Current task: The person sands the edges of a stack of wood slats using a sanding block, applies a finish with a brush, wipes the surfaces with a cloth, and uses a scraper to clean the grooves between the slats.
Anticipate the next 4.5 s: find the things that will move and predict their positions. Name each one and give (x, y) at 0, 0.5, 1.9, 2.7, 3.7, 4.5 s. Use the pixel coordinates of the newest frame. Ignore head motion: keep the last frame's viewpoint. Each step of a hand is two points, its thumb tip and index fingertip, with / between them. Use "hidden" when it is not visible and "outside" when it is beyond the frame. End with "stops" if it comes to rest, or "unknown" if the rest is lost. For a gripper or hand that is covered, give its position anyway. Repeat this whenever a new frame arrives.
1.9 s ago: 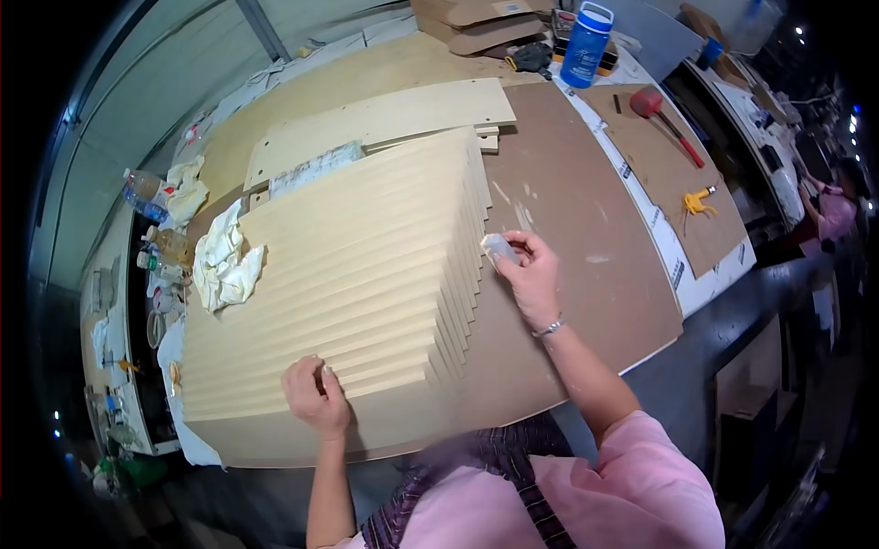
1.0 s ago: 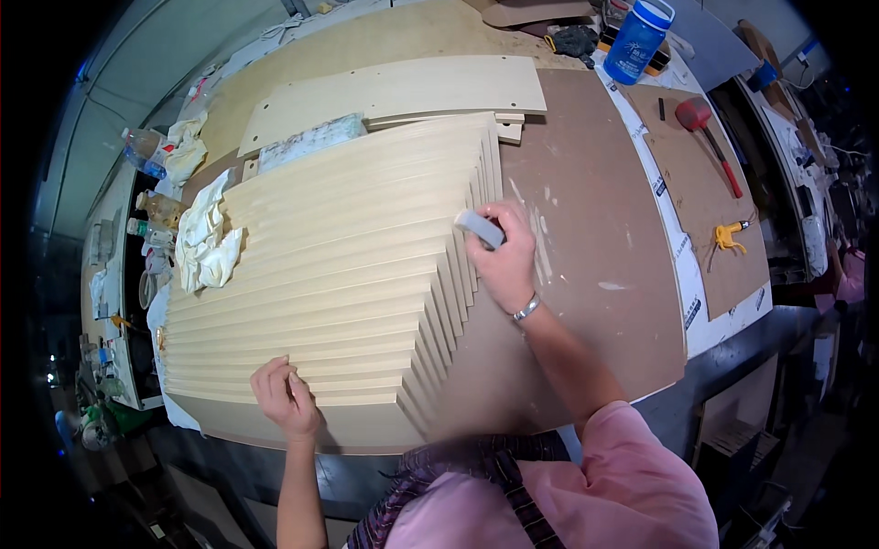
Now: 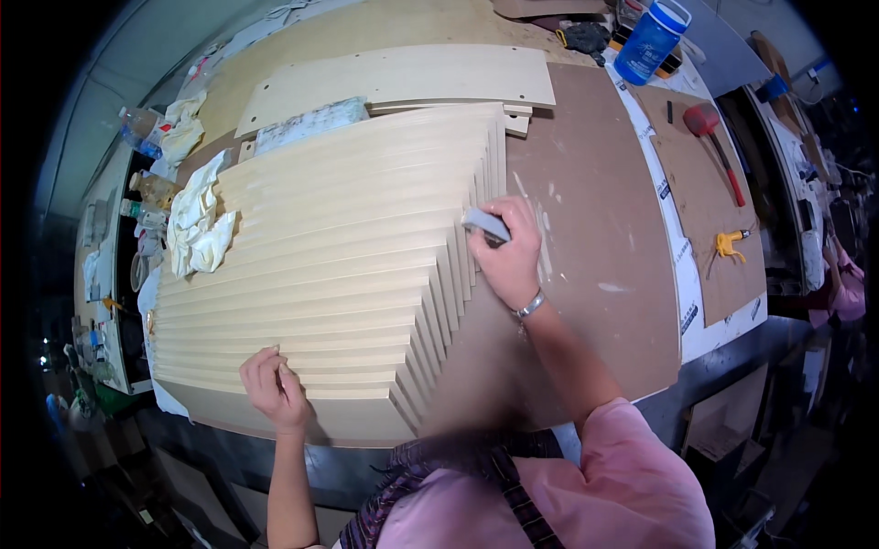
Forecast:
grey sanding block: (486, 225) (489, 218) (495, 187) (495, 186) (500, 194) (503, 171)
right hand: (484, 229)/(487, 214) (487, 219)/(491, 204) (492, 190)/(498, 175) (493, 191)/(497, 175) (495, 197)/(500, 184) (501, 174)/(505, 160)

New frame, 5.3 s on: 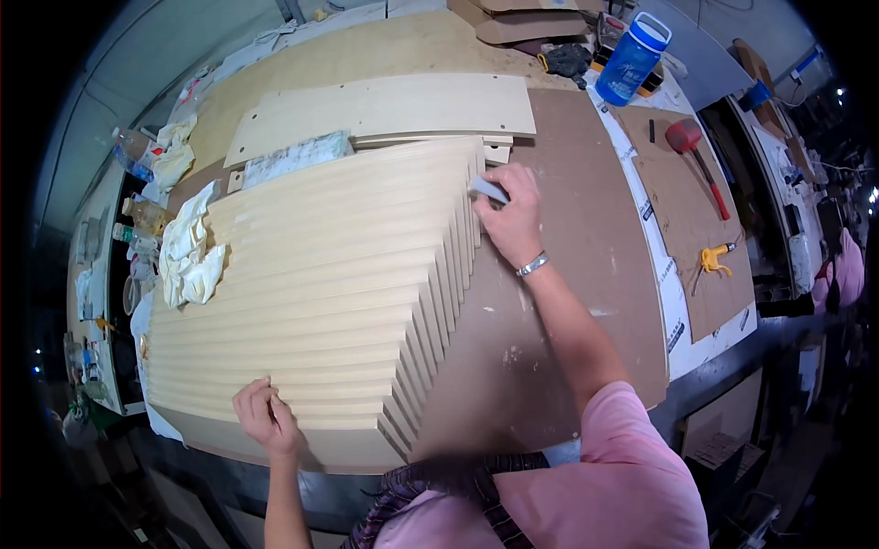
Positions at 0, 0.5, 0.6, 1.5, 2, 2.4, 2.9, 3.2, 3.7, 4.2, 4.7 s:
grey sanding block: (489, 191) (492, 192) (482, 182) (483, 173) (489, 187) (490, 183) (482, 170) (490, 179) (502, 150) (497, 142) (503, 135)
right hand: (486, 192)/(487, 180) (489, 197)/(491, 183) (483, 190)/(485, 176) (482, 176)/(485, 163) (492, 189)/(489, 177) (491, 188)/(489, 174) (484, 178)/(483, 162) (491, 186)/(489, 171) (500, 157)/(501, 144) (497, 148)/(498, 136) (502, 138)/(502, 126)

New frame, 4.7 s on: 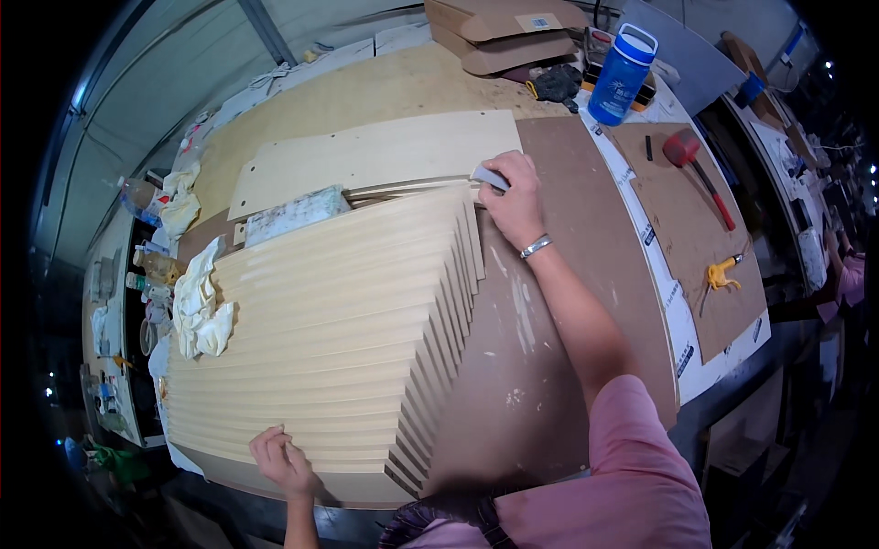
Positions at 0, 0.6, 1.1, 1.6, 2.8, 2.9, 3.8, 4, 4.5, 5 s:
grey sanding block: (490, 178) (490, 184) (488, 192) (488, 208) (498, 184) (506, 195) (461, 301) (467, 320) (472, 349) (462, 347)
right hand: (490, 181)/(489, 169) (489, 189)/(489, 176) (486, 197)/(486, 183) (486, 211)/(486, 197) (498, 189)/(498, 175) (504, 200)/(505, 187) (461, 307)/(461, 291) (465, 318)/(464, 304) (472, 348)/(470, 335) (461, 350)/(459, 334)

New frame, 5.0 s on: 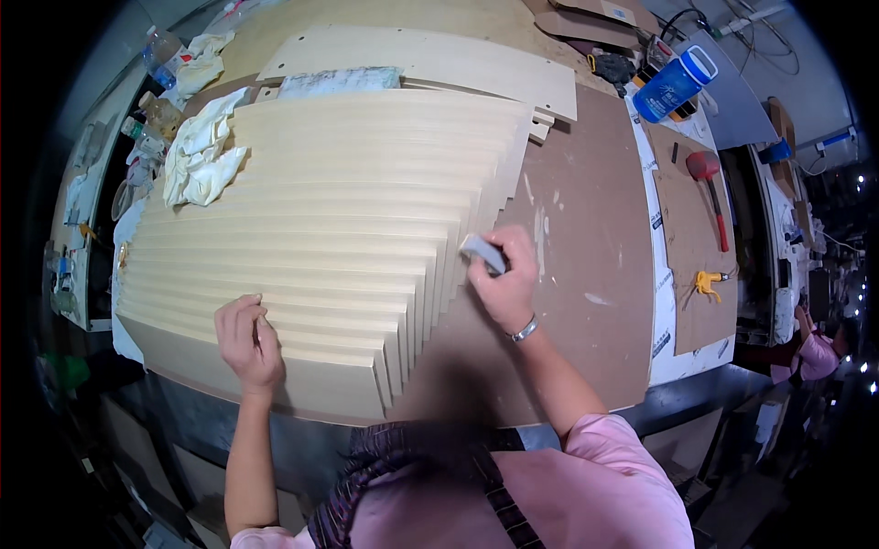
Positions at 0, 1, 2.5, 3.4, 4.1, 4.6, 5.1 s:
grey sanding block: (482, 253) (467, 247) (473, 240) (452, 296) (431, 298) (432, 313) (433, 302)
right hand: (479, 256)/(484, 237) (466, 253)/(472, 236) (472, 245)/(477, 226) (453, 297)/(454, 280) (440, 311)/(436, 295) (442, 323)/(435, 304) (442, 312)/(438, 297)

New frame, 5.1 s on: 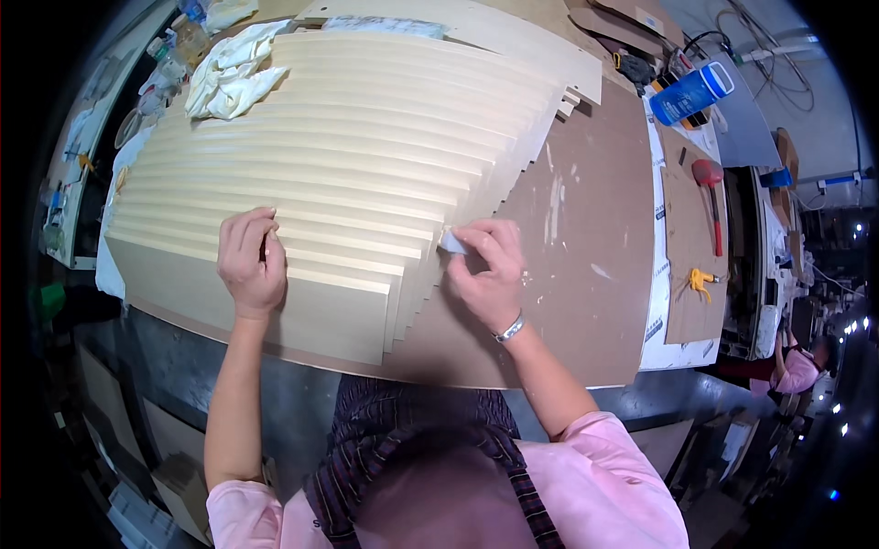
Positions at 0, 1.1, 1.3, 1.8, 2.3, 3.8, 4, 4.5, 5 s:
grey sanding block: (455, 242) (476, 239) (468, 260) (451, 292) (265, 255) hidden (117, 241) stops
small paintbrush: (121, 180) (121, 180) (121, 180) (121, 180) (121, 180) (120, 196) (112, 193) (141, 217) (356, 268)
crumpled white cloth: (235, 74) (235, 74) (235, 74) (235, 74) (235, 74) (235, 74) (235, 74) (235, 74) (256, 67)
left hand: (267, 232)/(274, 223) (267, 233)/(272, 224) (269, 232)/(275, 222) (278, 232)/(279, 217) (235, 274)/(208, 222) (121, 207)/(124, 207) (112, 207)/(115, 207) (144, 240)/(147, 236) (233, 100)/(240, 68)
right hand: (462, 254)/(462, 235) (481, 256)/(481, 233) (475, 271)/(472, 249) (445, 306)/(449, 280) (264, 271)/(273, 235) (177, 257)/(180, 248) (160, 251)/(160, 246) (140, 235)/(140, 229) (359, 286)/(349, 282)

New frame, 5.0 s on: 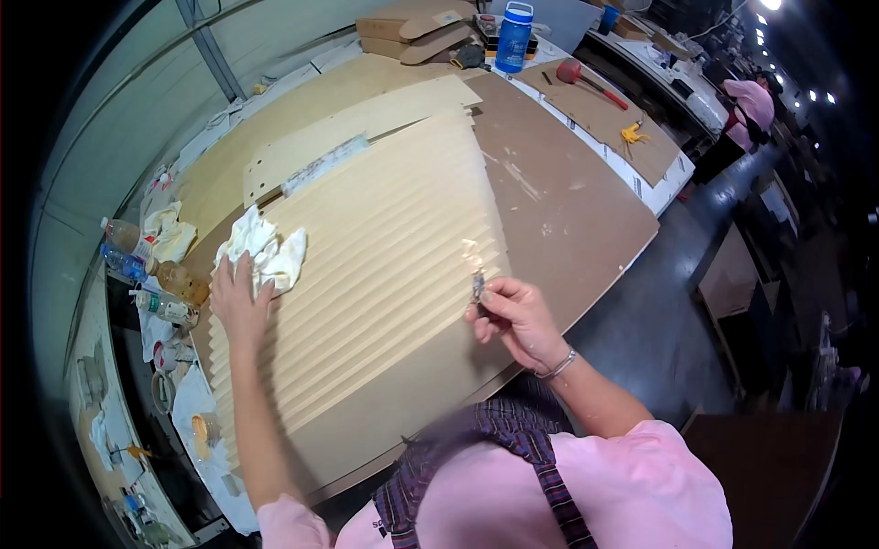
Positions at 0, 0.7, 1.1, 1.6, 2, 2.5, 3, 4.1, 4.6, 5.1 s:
small paintbrush: (477, 279) (500, 151) (473, 131) (467, 131) (468, 128) (468, 128) (467, 125) (474, 123) (477, 137) (474, 137)
crumpled white cloth: (261, 255) (312, 253) (313, 255) (312, 253) (312, 253) (312, 251) (313, 252) (315, 246) stops
left hand: (263, 290)/(250, 264) (322, 267)/(303, 240) (326, 273)/(312, 244) (327, 273)/(310, 250) (327, 273)/(310, 251) (328, 272)/(311, 249) (328, 273)/(310, 251) (331, 268)/(314, 244) stops
right hand: (484, 290)/(476, 296) (506, 158)/(502, 162) (481, 137)/(479, 140) (476, 136)/(471, 138) (476, 132)/(472, 135) (476, 131)/(472, 132) (479, 126)/(475, 128) (486, 123)/(482, 124) (487, 137)/(484, 138) (485, 138)/(481, 140)

